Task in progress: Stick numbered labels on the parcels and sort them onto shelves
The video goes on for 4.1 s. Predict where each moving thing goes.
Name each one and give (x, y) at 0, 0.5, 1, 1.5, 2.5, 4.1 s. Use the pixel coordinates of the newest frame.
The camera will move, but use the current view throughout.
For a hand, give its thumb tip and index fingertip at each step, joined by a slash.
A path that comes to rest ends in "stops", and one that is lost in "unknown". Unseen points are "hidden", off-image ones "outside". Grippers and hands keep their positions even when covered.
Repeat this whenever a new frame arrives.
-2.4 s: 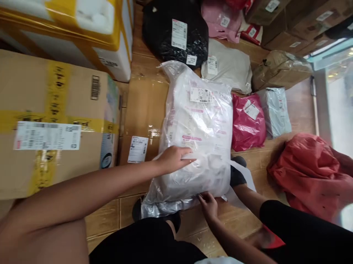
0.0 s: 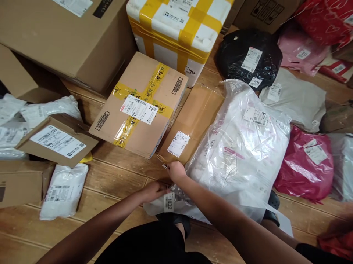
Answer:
flat brown cardboard box: (190, 123) (191, 125) (192, 126) (195, 123) (196, 121) (173, 137)
white label numbered 1032: (169, 202) (165, 166) (165, 166) (171, 174) (170, 172) (161, 183)
long white label backing strip: (190, 210) (179, 206) (175, 207) (180, 212) (185, 215) (159, 221)
left hand: (167, 190)/(165, 192) (166, 153)/(163, 158) (164, 158)/(159, 163) (169, 163)/(161, 167) (168, 163)/(161, 167) (163, 171)/(154, 175)
right hand: (169, 169)/(169, 170) (173, 170)/(173, 171) (172, 178)/(175, 180) (175, 177)/(176, 180) (182, 171)/(189, 170) unknown

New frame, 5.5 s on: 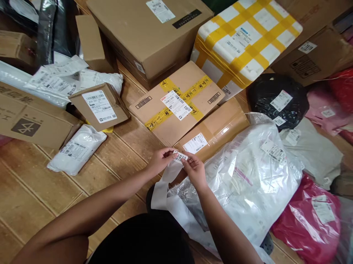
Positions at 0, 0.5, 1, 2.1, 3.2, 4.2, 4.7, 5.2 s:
white label numbered 1032: (181, 156) (182, 158) (167, 159) (146, 138) (149, 143) (142, 131) hidden hidden
long white label backing strip: (172, 205) (172, 205) (167, 201) (167, 199) (164, 200) (162, 198) (160, 194) (224, 170)
left hand: (178, 154)/(178, 156) (177, 158)/(177, 157) (161, 155)/(162, 154) (150, 139)/(151, 139) (149, 144)/(147, 142) (144, 132)/(138, 127) unknown
right hand: (182, 160)/(183, 153) (182, 159)/(181, 161) (166, 165)/(169, 170) (168, 173)/(172, 179) (169, 172)/(173, 179) (171, 174)/(175, 180) (169, 173)/(173, 178) (236, 142)/(224, 149)

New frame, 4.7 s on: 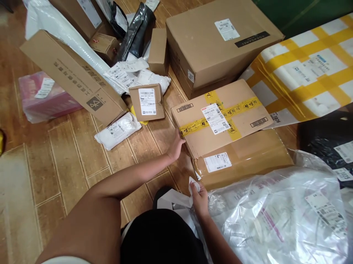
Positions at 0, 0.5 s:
long white label backing strip: (178, 199) (267, 209)
right hand: (192, 183)/(193, 189) (295, 184)/(271, 185)

